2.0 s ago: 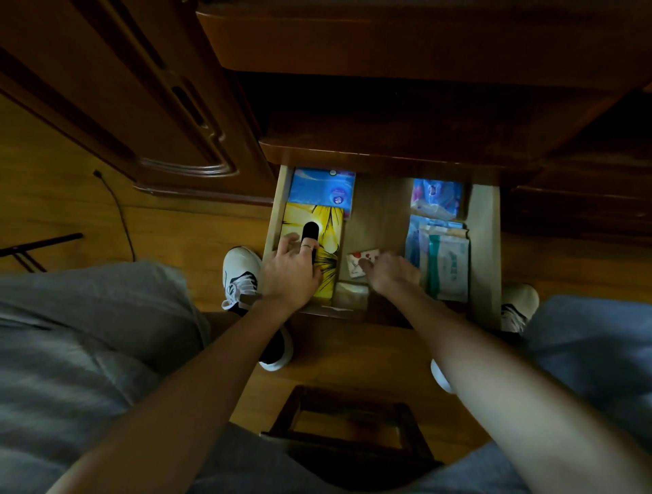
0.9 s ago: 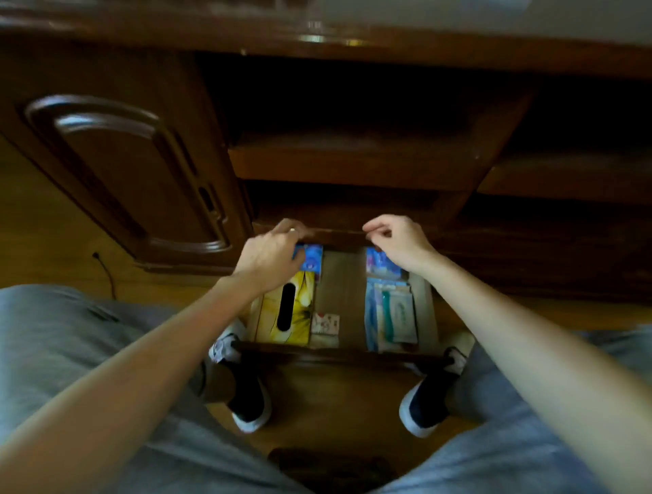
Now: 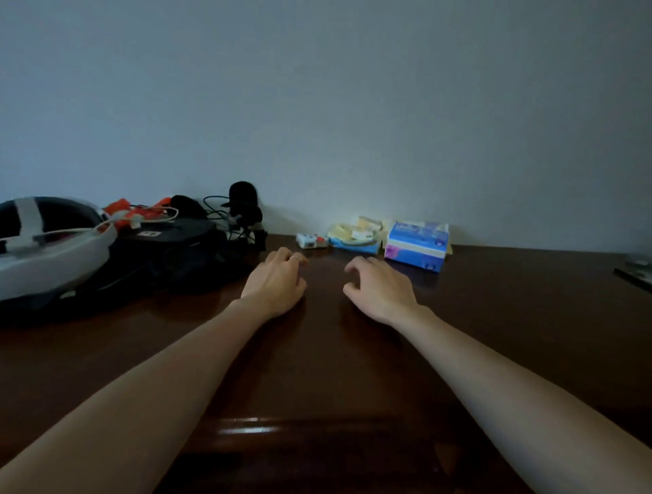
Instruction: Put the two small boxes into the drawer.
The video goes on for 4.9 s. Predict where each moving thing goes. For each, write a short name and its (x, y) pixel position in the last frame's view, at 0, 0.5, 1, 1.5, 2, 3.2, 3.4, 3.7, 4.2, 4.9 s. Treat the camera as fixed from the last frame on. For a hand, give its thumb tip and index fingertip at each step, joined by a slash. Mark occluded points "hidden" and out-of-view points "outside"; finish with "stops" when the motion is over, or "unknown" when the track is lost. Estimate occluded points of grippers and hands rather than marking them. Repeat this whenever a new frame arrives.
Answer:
light blue cartoon pocket tissue pack: (312, 240) (323, 243) (290, 279) outside outside outside outside outside outside outside
pale yellow pocket tissue pack: (364, 232) (373, 244) (386, 259) outside outside outside stops
yellow and blue wipes package: (354, 238) (341, 240) (359, 283) stops
left hand: (301, 276)/(303, 258) (320, 246)/(319, 238) (296, 287)/(274, 255) outside outside outside outside outside outside outside
right hand: (344, 284)/(345, 272) (351, 248)/(348, 241) (375, 267)/(373, 255) outside outside outside outside outside outside outside

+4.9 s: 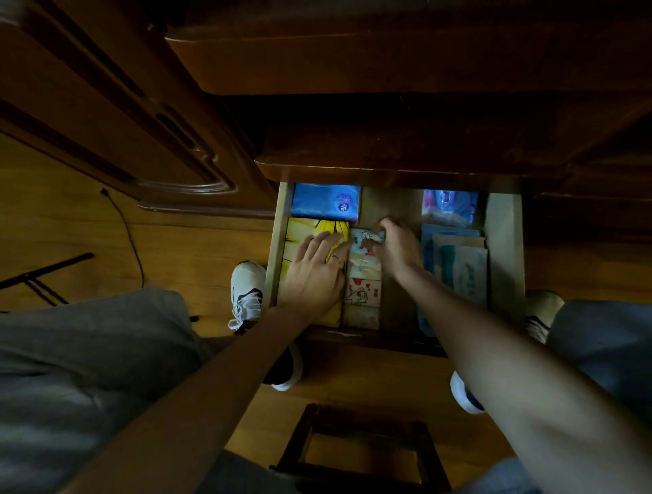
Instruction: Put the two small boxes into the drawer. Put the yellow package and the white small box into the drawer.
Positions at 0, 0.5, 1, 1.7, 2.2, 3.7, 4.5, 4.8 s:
left hand: (343, 267)/(346, 242) (346, 257)/(327, 206) (344, 290)/(321, 236) (323, 53)/(365, 12) unknown
right hand: (369, 243)/(375, 228) (376, 244)/(393, 219) (356, 303)/(360, 250) (497, 134)/(461, 130) unknown

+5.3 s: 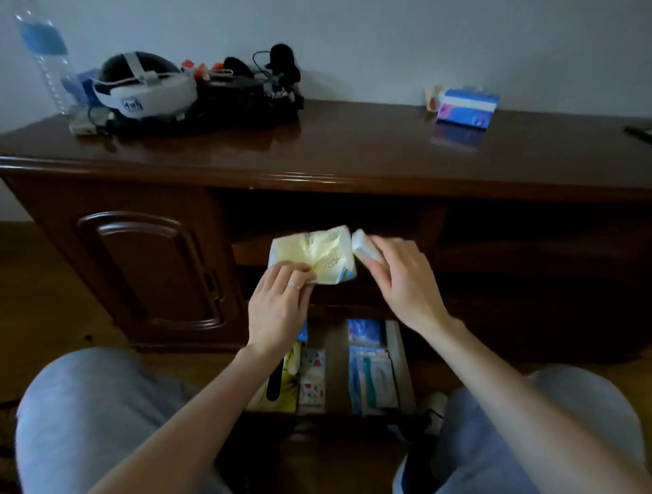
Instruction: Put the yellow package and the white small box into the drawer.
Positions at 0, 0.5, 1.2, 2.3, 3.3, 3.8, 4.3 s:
light blue cartoon pocket tissue pack: (314, 358) (314, 358) (314, 358) (314, 358) (314, 371) hidden hidden
cream-white pocket tissue pack: (367, 249) (337, 375) (310, 403) (311, 386) stops
yellow and blue wipes package: (313, 256) (269, 344) (266, 351) (269, 351) (277, 349) (328, 352) (328, 362)
left hand: (309, 276)/(307, 275) (267, 360)/(265, 361) (266, 366)/(262, 367) (270, 367)/(265, 366) (277, 365)/(273, 365) (321, 373)/(326, 353) (315, 374)/(312, 378)
right hand: (371, 258)/(373, 235) (335, 379)/(344, 368) (313, 406)/(308, 387) (313, 389)/(311, 382) (315, 371)/(315, 362) (341, 355)/(343, 340) (333, 340)/(337, 334)

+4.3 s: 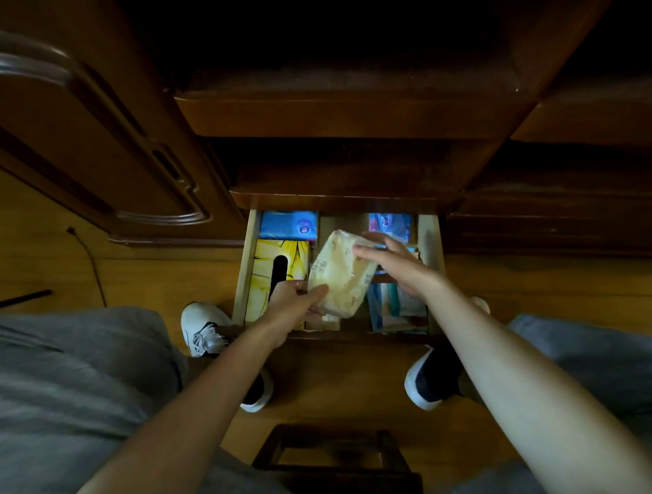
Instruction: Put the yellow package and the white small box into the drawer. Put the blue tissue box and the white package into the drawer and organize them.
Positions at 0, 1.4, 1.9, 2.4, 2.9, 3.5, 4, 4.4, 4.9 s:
yellow and blue wipes package: (342, 273) (388, 226) stops
left hand: (326, 288)/(322, 290) (340, 314)/(324, 304) (351, 258)/(330, 253) outside outside outside outside outside outside
right hand: (350, 247)/(355, 236) (401, 237)/(418, 235) (411, 199)/(404, 190) outside outside outside outside outside outside

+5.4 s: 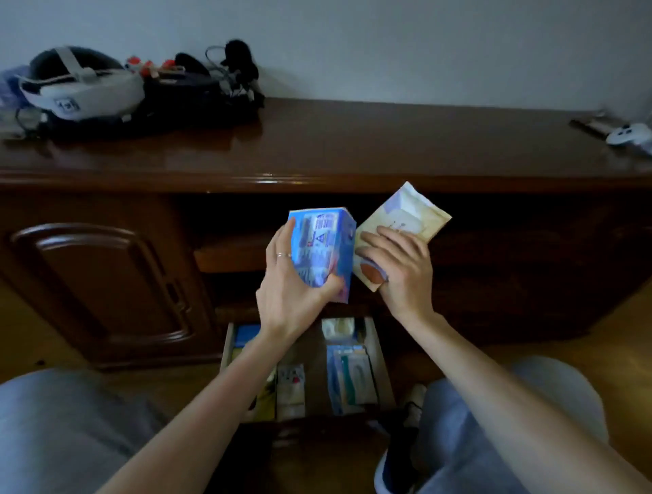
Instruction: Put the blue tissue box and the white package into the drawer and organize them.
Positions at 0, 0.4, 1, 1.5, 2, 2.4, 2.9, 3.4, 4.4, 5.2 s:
blue tissue pack with pink flower: (322, 252) (273, 354) (301, 378) (294, 362) (315, 348) (297, 341) stops
flat cream-white wipes package: (399, 233) (350, 358) (331, 391) (339, 390) (336, 382) (325, 358) (325, 361) (318, 384) (298, 373) (351, 388)
white and teal wipes pack: (358, 379) (358, 379) (358, 379) (358, 379) (358, 379) (358, 379) (358, 379) (360, 370) (365, 355) (385, 371)
left hand: (340, 281)/(297, 220) (271, 347)/(252, 339) (306, 376)/(286, 356) (283, 356)/(293, 359) (273, 358)/(268, 347) (270, 383)/(262, 364) (271, 388)/(261, 368) (301, 365)/(303, 369) (296, 353)/(290, 352) (345, 388)/(339, 379)
right hand: (369, 255)/(361, 246) (353, 332)/(360, 347) (312, 356)/(308, 364) (319, 350)/(316, 358) (315, 340)/(318, 350) (305, 328)/(313, 338) (306, 344)/(311, 347) (314, 347)/(308, 350) (361, 354)/(366, 343) (388, 364)/(396, 354)

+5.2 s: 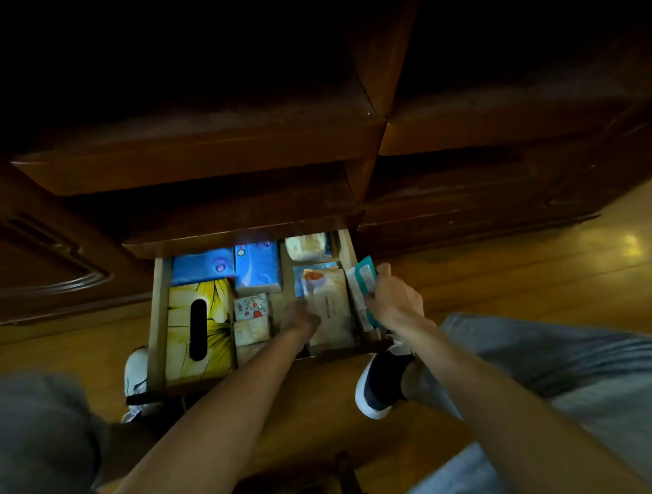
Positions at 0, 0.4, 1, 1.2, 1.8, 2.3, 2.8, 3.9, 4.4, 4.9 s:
flat cream-white wipes package: (327, 307) (304, 314) stops
white and teal wipes pack: (365, 292) (344, 274) (326, 302) (325, 298) (330, 312) stops
left hand: (317, 319)/(310, 308) (309, 301)/(308, 289) (265, 375)/(254, 345) (238, 399)/(236, 366) (257, 377)/(239, 365) (266, 353)/(257, 345) (259, 350)/(255, 344) (255, 353)/(255, 350) (261, 379)/(254, 353) (218, 383)/(224, 367)
right hand: (367, 290)/(377, 276) (344, 286)/(347, 266) (313, 313)/(312, 276) (294, 332)/(297, 316) (288, 291)/(287, 262) (311, 264)/(326, 238) (308, 259)/(297, 247) (317, 276)/(295, 240) (309, 283)/(298, 254) (321, 356)/(314, 343)

